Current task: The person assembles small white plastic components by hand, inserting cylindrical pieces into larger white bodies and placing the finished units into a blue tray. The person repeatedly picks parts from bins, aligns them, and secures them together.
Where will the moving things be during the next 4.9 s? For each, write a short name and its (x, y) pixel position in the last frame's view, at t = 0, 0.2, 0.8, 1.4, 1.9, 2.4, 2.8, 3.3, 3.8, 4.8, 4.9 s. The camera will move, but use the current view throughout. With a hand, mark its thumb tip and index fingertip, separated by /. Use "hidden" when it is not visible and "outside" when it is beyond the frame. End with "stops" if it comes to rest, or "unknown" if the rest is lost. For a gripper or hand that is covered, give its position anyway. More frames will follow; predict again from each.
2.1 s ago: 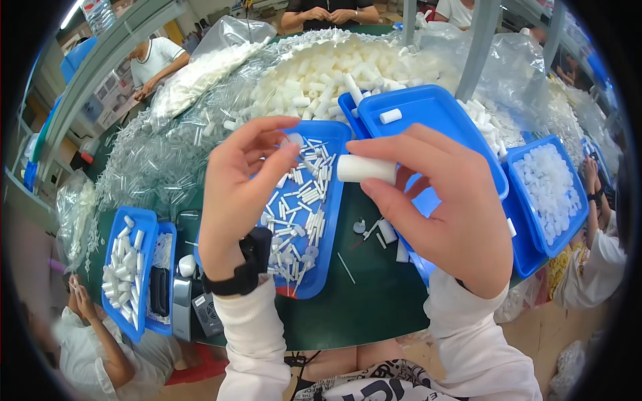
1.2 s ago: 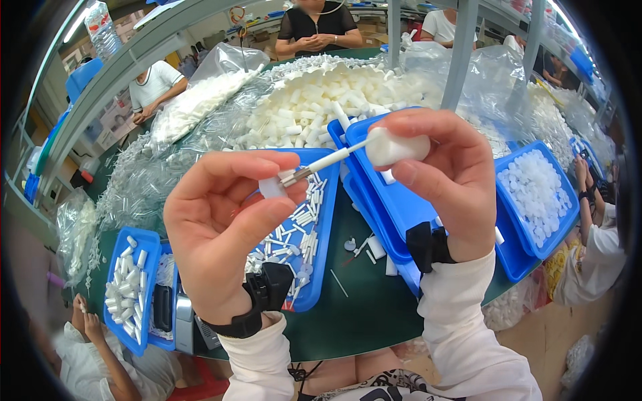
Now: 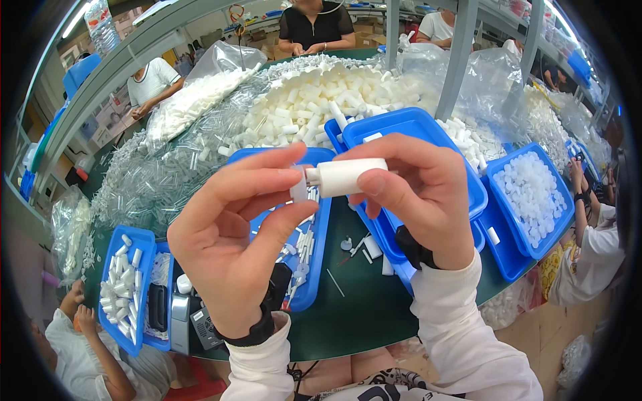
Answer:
white foam cylinder: (352, 176) (354, 174) (324, 178) (84, 238) (132, 193) (317, 185) (348, 183) (358, 192) (380, 173) (397, 154) (392, 159)
thin rod with grey end cap: (303, 181) (305, 182) hidden hidden (125, 228) (270, 205) (306, 198) (326, 186) (342, 176) (366, 141) (353, 156)
clear plastic tube: hidden hidden hidden hidden hidden (431, 172) (416, 176) (388, 188) (390, 172) (400, 156) (395, 159)
left hand: (311, 208)/(285, 168) (314, 216)/(290, 189) (316, 197)/(290, 163) (86, 254)/(79, 240) (134, 196)/(107, 183) (332, 204)/(300, 167) (349, 204)/(330, 177) (350, 213)/(336, 190) (342, 191)/(332, 162) (359, 176)/(352, 132) (341, 183)/(337, 138)
right hand: (357, 180)/(351, 162) (356, 175)/(347, 163) (335, 184)/(342, 174) (206, 197)/(197, 187) (211, 179)/(201, 164) (448, 188)/(419, 121) (410, 213)/(408, 167) (392, 215)/(390, 184) (381, 194)/(382, 147) (378, 166)/(396, 131) (380, 175)/(386, 134)

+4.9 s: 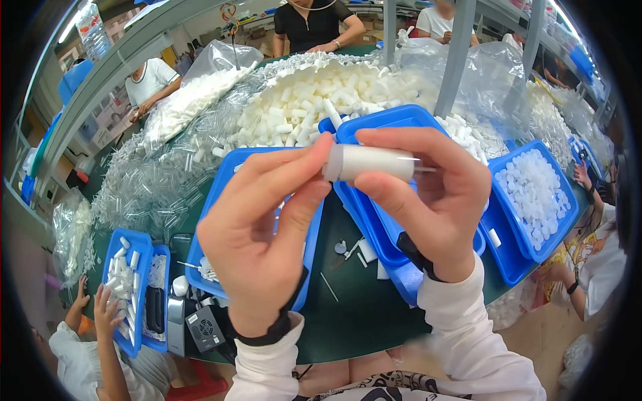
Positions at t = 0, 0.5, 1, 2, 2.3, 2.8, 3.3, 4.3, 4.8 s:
white foam cylinder: (377, 164) (384, 184) (382, 197) (391, 215) (380, 221) (329, 179) (331, 217) (361, 217) (349, 217)
thin rod with grey end cap: (334, 162) (340, 184) (334, 202) (341, 224) (331, 224) (295, 161) (368, 201) (374, 210) (367, 212)
clear plastic tube: (381, 164) (388, 184) (386, 197) (394, 214) (384, 221) (331, 181) (329, 218) (361, 217) (349, 217)
left hand: (322, 191)/(316, 143) (326, 209)/(319, 162) (332, 232)/(314, 189) (328, 247)/(314, 225) (322, 236)/(305, 227) (318, 187)/(291, 134) (360, 230)/(335, 177) (351, 223)/(354, 201) (347, 222)/(344, 204)
right hand: (364, 182)/(371, 137) (378, 211)/(372, 154) (374, 230)/(370, 173) (380, 260)/(381, 188) (367, 254)/(371, 198) (333, 212)/(355, 170) (387, 213)/(374, 171) (381, 225)/(381, 193) (379, 225)/(377, 191)

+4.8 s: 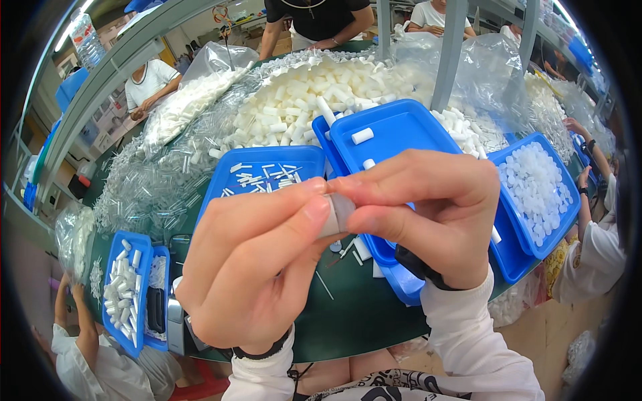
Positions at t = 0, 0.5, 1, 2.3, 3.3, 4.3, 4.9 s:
white foam cylinder: (325, 218) (312, 214) (295, 186) (511, 285) hidden hidden hidden
thin rod with grey end cap: (343, 212) (339, 200) (310, 170) (523, 284) hidden hidden hidden
clear plastic tube: (325, 218) (312, 214) (295, 186) (510, 285) hidden hidden hidden
white foam cylinder: hidden hidden hidden hidden hidden (270, 199) (253, 198)
left hand: (327, 222)/(315, 204) (333, 221)/(304, 190) (308, 190)/(288, 170) (497, 388)/(529, 361) (472, 348)/(487, 322) (258, 186)/(257, 186) (251, 207)/(247, 196)
right hand: (356, 225)/(352, 190) (352, 222)/(348, 179) (327, 203)/(320, 154) (520, 292)/(529, 280) (548, 294)/(553, 287) (316, 225)/(317, 212) (416, 176)/(415, 164)

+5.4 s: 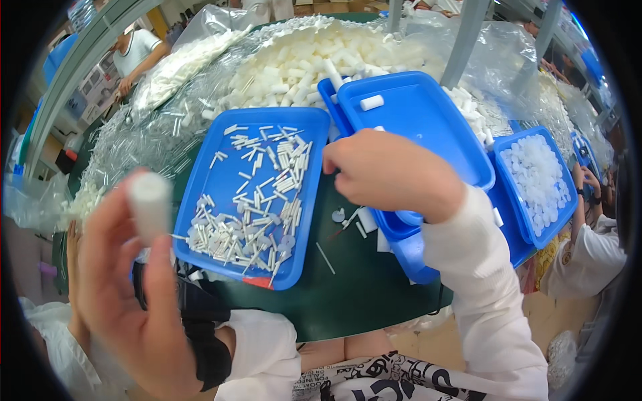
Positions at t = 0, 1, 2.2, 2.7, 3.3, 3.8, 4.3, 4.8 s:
white foam cylinder: (150, 207) (281, 141) (336, 150) (337, 141) (356, 146) (370, 156) (386, 170) (49, 237)
thin rod with grey end cap: hidden (388, 140) (401, 139) (402, 139) (414, 148) (423, 155) (445, 169) (78, 241)
left hand: (154, 246)/(132, 186) (264, 170)/(272, 122) (329, 177)/(322, 120) (327, 188)/(318, 152) (336, 183)/(300, 151) (357, 186)/(331, 145) (389, 219)/(341, 102) (43, 255)/(26, 211)
right hand: (353, 176)/(338, 170) (390, 152)/(372, 138) (411, 187)/(420, 111) (406, 174)/(418, 119) (409, 191)/(428, 122) (414, 206)/(427, 130) (416, 204)/(431, 149) (280, 219)/(290, 175)

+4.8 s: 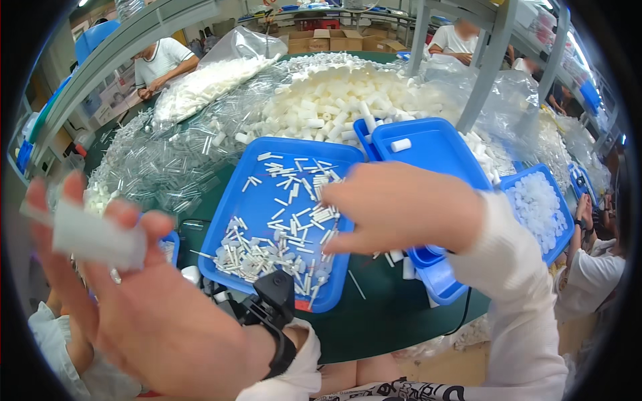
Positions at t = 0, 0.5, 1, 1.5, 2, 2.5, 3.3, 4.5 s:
white foam cylinder: (94, 237) (74, 294) (68, 292) (263, 161) (421, 192) (429, 196) (425, 192) (458, 185)
thin rod with grey end cap: (137, 249) (112, 279) (94, 303) hidden hidden hidden (396, 202) (428, 183)
clear plastic tube: hidden hidden hidden (398, 157) (500, 168) (513, 187) (482, 189) (468, 186)
clear plastic tube: hidden hidden hidden hidden (538, 185) (551, 197) (525, 204) (521, 203)
left hand: (86, 258)/(58, 196) (61, 308)/(47, 284) (53, 321)/(36, 283) (251, 163)/(248, 128) (430, 214)/(432, 157) (429, 214)/(438, 182) (422, 209)/(434, 182) (424, 202)/(423, 160)
right hand: (338, 246)/(343, 208) (173, 213)/(165, 192) (215, 180)/(207, 177) (386, 168)/(362, 154) (509, 189)/(492, 150) (529, 210)/(512, 161) (486, 214)/(481, 187) (477, 211)/(470, 164)

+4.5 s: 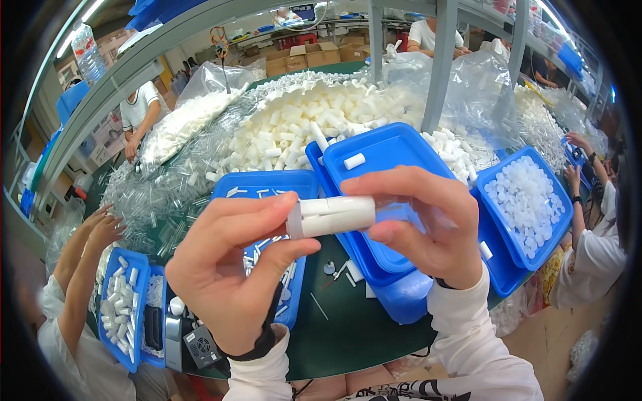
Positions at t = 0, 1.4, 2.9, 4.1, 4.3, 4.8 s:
white foam cylinder: (337, 216) (358, 238) (355, 225) (355, 235) (349, 252) (348, 254)
thin rod with grey end cap: (295, 221) (313, 243) (311, 223) (313, 235) (311, 253) (309, 252)
clear plastic tube: (351, 215) (363, 237) (361, 226) (359, 235) (353, 252) (351, 254)
clear plastic tube: (437, 221) (430, 252) (404, 277) (398, 294) (400, 301) (392, 306)
left hand: (301, 237)/(278, 202) (320, 263)/(294, 214) (323, 244)/(300, 207) (330, 262)/(293, 214) (320, 286)/(284, 232) (326, 280)/(289, 242)
right hand: (366, 240)/(363, 186) (349, 287)/(345, 208) (343, 254)/(346, 209) (368, 257)/(351, 231) (366, 264)/(349, 237) (358, 272)/(339, 241)

